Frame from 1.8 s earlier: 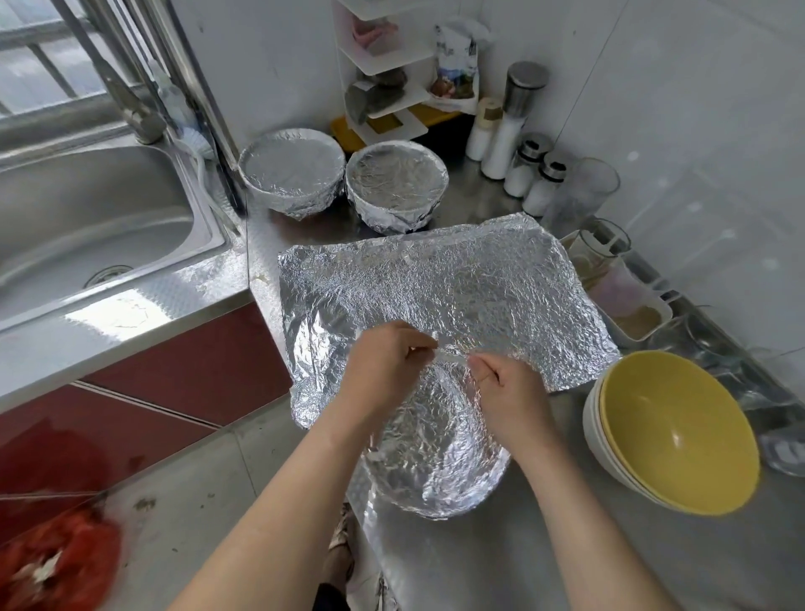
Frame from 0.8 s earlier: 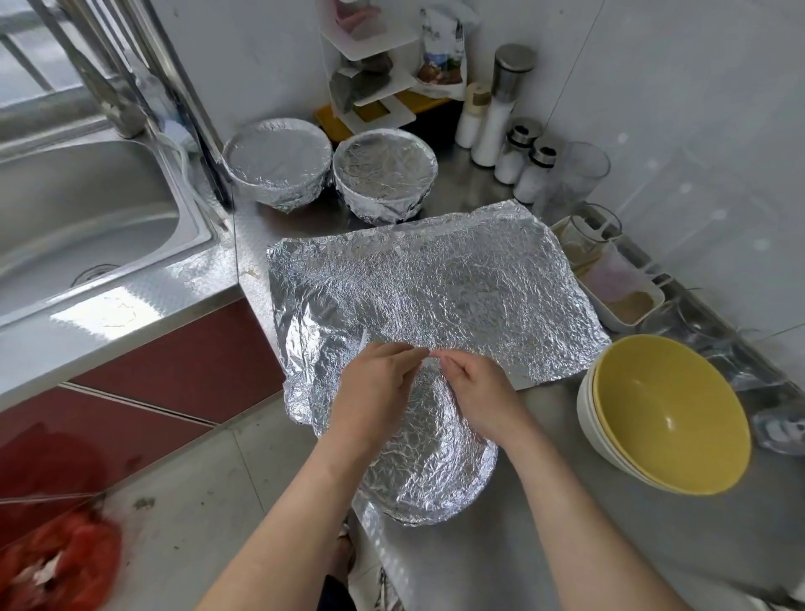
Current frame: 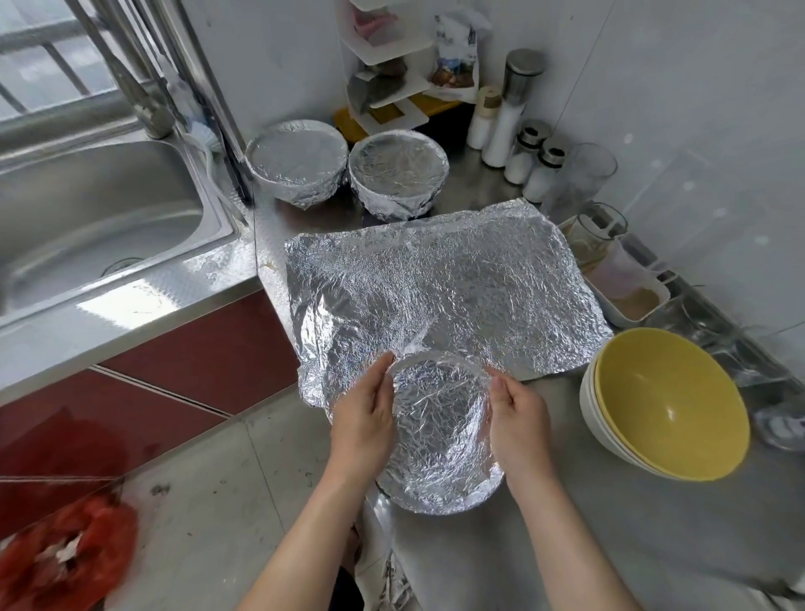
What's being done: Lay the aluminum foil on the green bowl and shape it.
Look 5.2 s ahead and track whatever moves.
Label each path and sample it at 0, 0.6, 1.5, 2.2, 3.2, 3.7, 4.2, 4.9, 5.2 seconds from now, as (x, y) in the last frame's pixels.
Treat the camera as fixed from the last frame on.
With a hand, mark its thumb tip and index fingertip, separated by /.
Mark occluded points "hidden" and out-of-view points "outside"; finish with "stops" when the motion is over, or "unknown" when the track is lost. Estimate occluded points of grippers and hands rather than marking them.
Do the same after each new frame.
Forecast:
foil-covered green bowl: (439, 432) (443, 434) (439, 437) (439, 445) (435, 446) (433, 447) (441, 450) (456, 358) (456, 363)
crinkled aluminum foil sheet: (443, 292) (443, 292) (443, 292) (443, 292) (443, 292) (443, 292) (443, 292) (415, 371) (437, 320)
left hand: (388, 375)/(388, 350) (406, 356)/(406, 339) (422, 356)/(426, 354) (428, 360)/(427, 331) (410, 353)/(416, 354) (408, 371)/(417, 360) (402, 368)/(417, 378) (370, 405)/(391, 387) (365, 343)/(365, 327)
right hand: (495, 374)/(480, 372) (462, 343)/(459, 336) (424, 351)/(422, 326) (421, 357)/(414, 344) (452, 360)/(436, 350) (449, 371)/(434, 357) (478, 380)/(461, 379) (524, 329)/(512, 359) (520, 339)/(505, 369)

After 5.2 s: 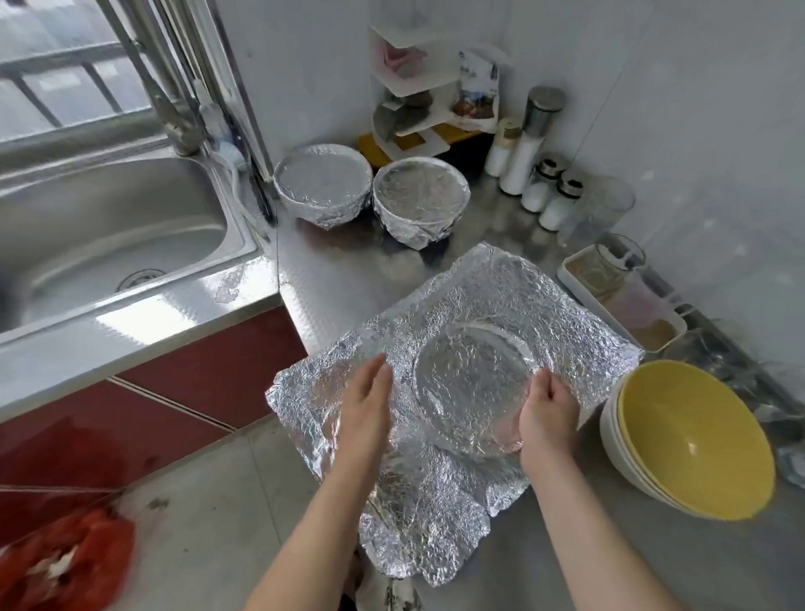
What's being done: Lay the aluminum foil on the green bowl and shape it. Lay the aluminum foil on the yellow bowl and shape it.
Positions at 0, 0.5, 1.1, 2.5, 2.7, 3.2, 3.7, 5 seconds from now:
foil-covered green bowl: (478, 388) (455, 370) (327, 258) (307, 254) (311, 257) (365, 248) (412, 218) (394, 192)
foil-covered bowl: (421, 200) (421, 200) (421, 200) (421, 200) (419, 195) (478, 201) (500, 192) (499, 192)
foil-covered bowl: (323, 184) (323, 184) (323, 184) (323, 184) (323, 184) (323, 184) (323, 184) (298, 187)
left hand: (390, 365)/(389, 349) (394, 321)/(404, 333) (272, 221)/(279, 217) (250, 247)/(263, 254) (254, 249)/(273, 255) (317, 246)/(324, 254) (374, 229)/(380, 228) (294, 217)/(283, 218)
right hand: (542, 367)/(528, 397) (521, 341)/(522, 330) (379, 237)/(386, 236) (374, 229)/(367, 241) (424, 210)/(414, 228) (482, 225)/(478, 227) (476, 206)/(489, 229) (408, 218)/(407, 216)

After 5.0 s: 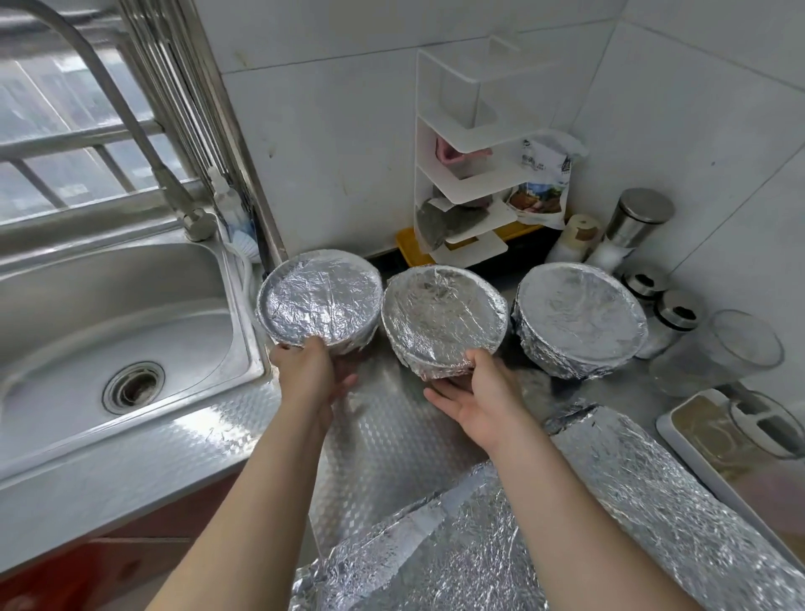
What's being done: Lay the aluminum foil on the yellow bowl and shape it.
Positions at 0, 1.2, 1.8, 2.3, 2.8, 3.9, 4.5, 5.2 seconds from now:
crinkled aluminum foil sheet: (541, 535) (479, 551) (466, 509) (465, 508) (507, 529) outside (478, 594) (493, 568)
left hand: (312, 344)/(299, 339) (384, 492)/(375, 473) (349, 528)/(335, 470) (335, 521)/(342, 488) (283, 587)/(363, 543) outside outside outside
right hand: (461, 353)/(457, 345) outside/(663, 600) outside/(593, 566) (566, 598)/(557, 570) outside outside outside outside

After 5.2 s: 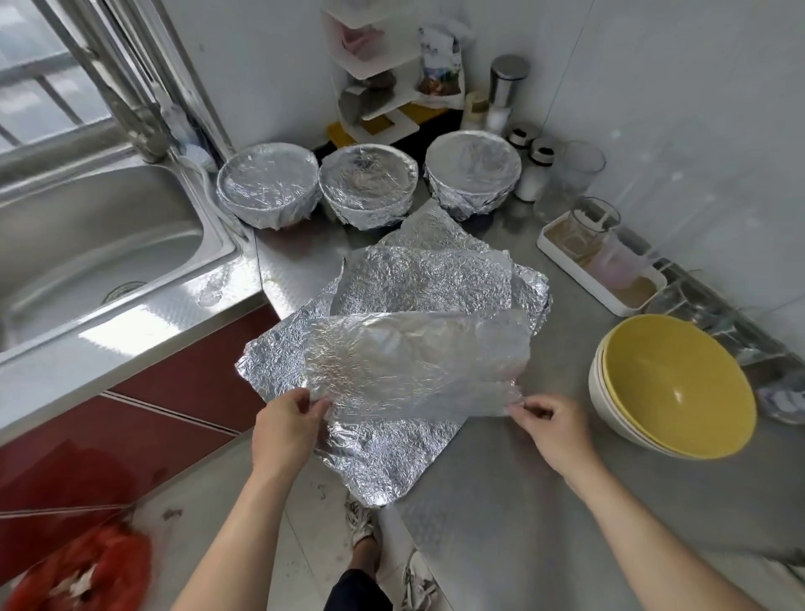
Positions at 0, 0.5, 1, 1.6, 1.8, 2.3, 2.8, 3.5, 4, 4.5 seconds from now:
crinkled aluminum foil sheet: (421, 340) (426, 339) (423, 342) (427, 338) (429, 335) (428, 331) (436, 335) (431, 339) (396, 338) (399, 327)
left hand: (327, 395)/(315, 419) (331, 389)/(322, 401) (338, 395)/(328, 410) (429, 399)/(412, 398) (425, 406)/(403, 399) (421, 405)/(400, 397) (413, 413)/(395, 395) (356, 307)/(360, 298) (294, 325)/(305, 307) (434, 419)/(430, 376)
right hand: (507, 409)/(512, 416) (510, 398)/(514, 418) (508, 407)/(524, 431) (531, 387)/(535, 405) (533, 383)/(537, 404) (419, 448)/(427, 406) (504, 438)/(507, 385) (464, 406)/(457, 377) (459, 389)/(452, 371) (567, 377)/(608, 339)

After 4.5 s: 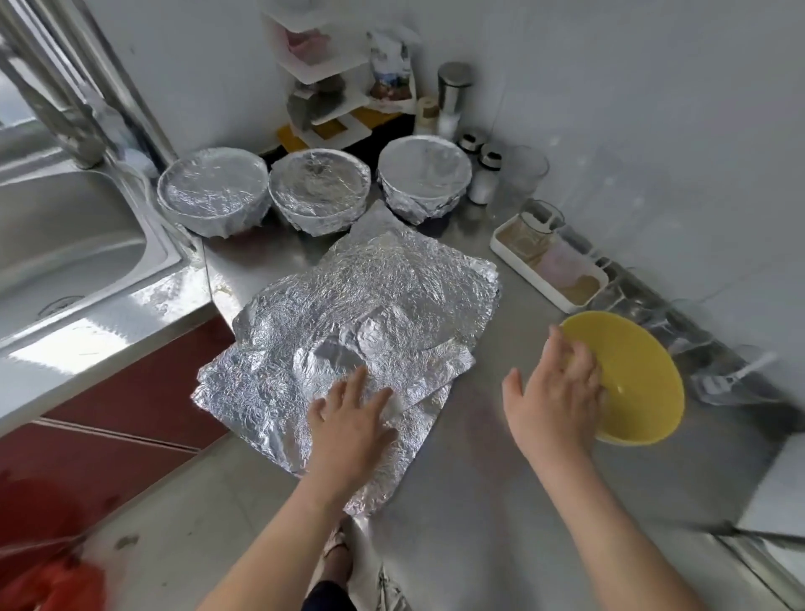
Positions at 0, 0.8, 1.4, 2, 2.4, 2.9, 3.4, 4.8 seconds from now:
crinkled aluminum foil sheet: (358, 334) (351, 303) (112, 69) (375, 295) (384, 297) (379, 328) (381, 330) (382, 362)
yellow bowl: (623, 378) (651, 351) (394, 309) (382, 342) (373, 364) hidden hidden hidden
left hand: (396, 425)/(391, 382) (341, 342)/(352, 345) (123, 232)/(99, 223) (349, 360)/(337, 353) (294, 325)/(273, 313) (293, 370)/(308, 367) (387, 389)/(398, 363) (424, 441)/(416, 428)
right hand: (520, 376)/(557, 338) (619, 341)/(620, 378) (404, 377)/(388, 383) (434, 366)/(446, 337) (465, 331)/(494, 287) (443, 344)/(458, 333) (443, 355)/(460, 326) (464, 362)/(491, 308)

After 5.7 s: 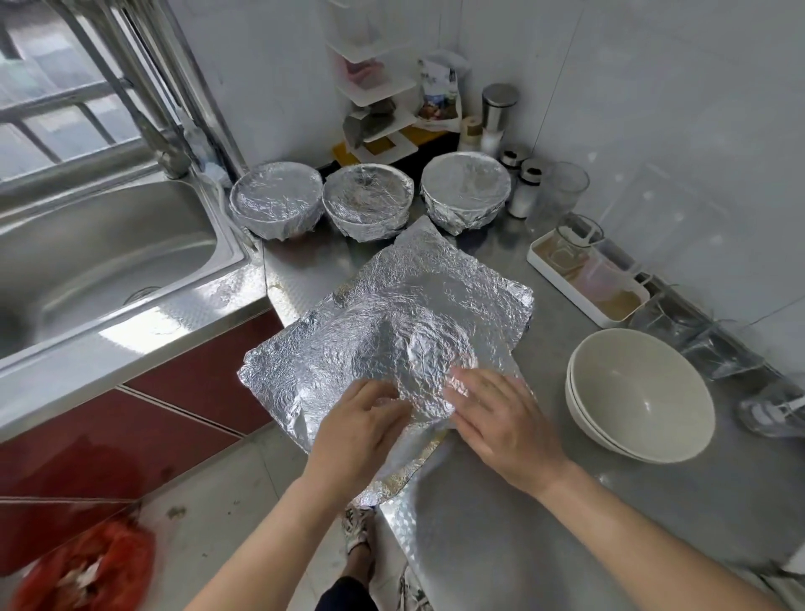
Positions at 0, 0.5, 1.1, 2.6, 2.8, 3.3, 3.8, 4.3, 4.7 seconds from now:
left hand: (410, 411)/(408, 407) (420, 432)/(416, 427) (449, 419)/(443, 422) (430, 421)/(425, 420) (415, 438)/(414, 430) (417, 427)/(417, 430) (451, 451)/(448, 419) (427, 444)/(421, 440) (429, 441)/(426, 448)
right hand: (455, 411)/(446, 389) (433, 433)/(428, 426) (459, 398)/(450, 402) (460, 419)/(455, 407) (463, 422)/(453, 416) (471, 392)/(458, 394) (486, 419)/(465, 400) (466, 422)/(452, 422) (483, 394)/(472, 406)

